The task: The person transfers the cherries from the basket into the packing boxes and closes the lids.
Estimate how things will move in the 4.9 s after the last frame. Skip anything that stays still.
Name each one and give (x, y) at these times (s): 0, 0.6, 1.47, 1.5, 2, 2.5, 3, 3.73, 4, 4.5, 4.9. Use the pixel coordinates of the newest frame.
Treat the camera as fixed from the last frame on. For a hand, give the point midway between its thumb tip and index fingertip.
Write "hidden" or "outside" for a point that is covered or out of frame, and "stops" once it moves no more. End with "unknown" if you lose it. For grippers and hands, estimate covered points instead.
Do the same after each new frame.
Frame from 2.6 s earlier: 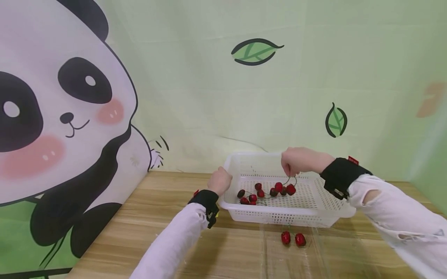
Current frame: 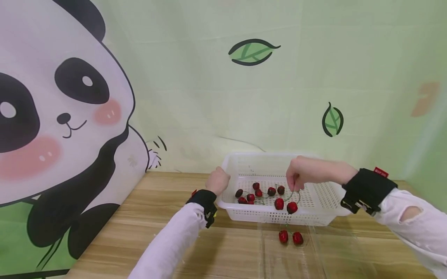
pair of red cherries: (286, 205) (287, 215) (291, 229) (291, 229) (293, 236) (292, 240) (292, 243) (292, 246) stops
right hand: (285, 187) (287, 194) (291, 209) (291, 209) (292, 216) (291, 222) (290, 224) (293, 227) (292, 227) stops

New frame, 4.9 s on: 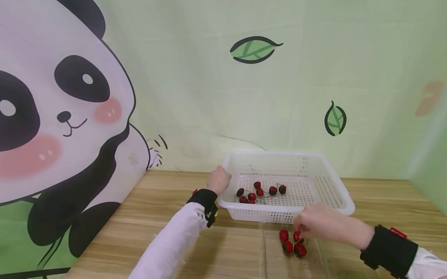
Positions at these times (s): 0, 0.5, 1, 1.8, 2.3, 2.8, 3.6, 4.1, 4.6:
right hand: (290, 227) (288, 213) (289, 194) (281, 163) (277, 158) (272, 163) (271, 173) (270, 179) (270, 181)

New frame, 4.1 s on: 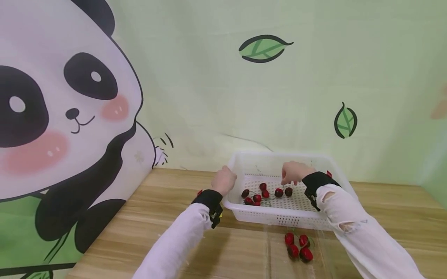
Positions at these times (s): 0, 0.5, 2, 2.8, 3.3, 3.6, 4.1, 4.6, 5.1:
pair of red cherries: (284, 192) (284, 192) (290, 196) (296, 197) (296, 193) (297, 191) (296, 187) (298, 184) (298, 183)
right hand: (275, 180) (276, 182) (279, 188) (280, 187) (282, 184) (283, 180) (284, 177) (288, 174) (287, 174)

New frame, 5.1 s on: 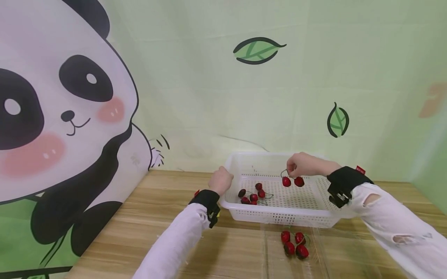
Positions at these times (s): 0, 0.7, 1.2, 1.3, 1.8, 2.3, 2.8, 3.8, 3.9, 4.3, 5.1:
pair of red cherries: (293, 181) (294, 183) (292, 187) (292, 188) (291, 199) (293, 212) (295, 228) (298, 251) (299, 253) (300, 256) (299, 260)
right hand: (282, 173) (284, 174) (284, 178) (284, 179) (283, 189) (284, 201) (286, 215) (288, 236) (289, 237) (289, 241) (288, 244)

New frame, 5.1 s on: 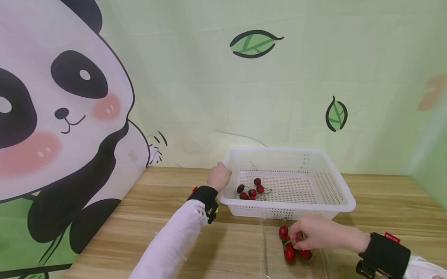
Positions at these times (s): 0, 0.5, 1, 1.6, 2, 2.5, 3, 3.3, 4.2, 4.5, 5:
right hand: (287, 238) (287, 241) (285, 231) (284, 206) (282, 188) (278, 176) (274, 177) (275, 182) (281, 199) stops

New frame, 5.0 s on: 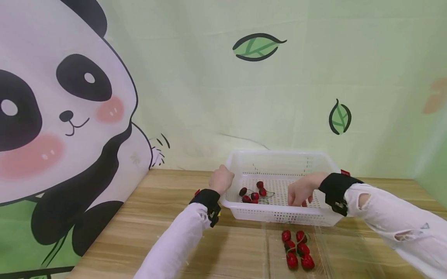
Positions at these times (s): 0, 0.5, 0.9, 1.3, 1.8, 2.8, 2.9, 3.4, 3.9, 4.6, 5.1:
pair of red cherries: hidden hidden hidden hidden hidden (295, 192) (294, 190) (295, 187) (295, 191) (296, 202) (298, 215)
right hand: (285, 205) (286, 206) (288, 206) (289, 205) (289, 202) (292, 182) (292, 180) (294, 177) (295, 182) (299, 192) (300, 203)

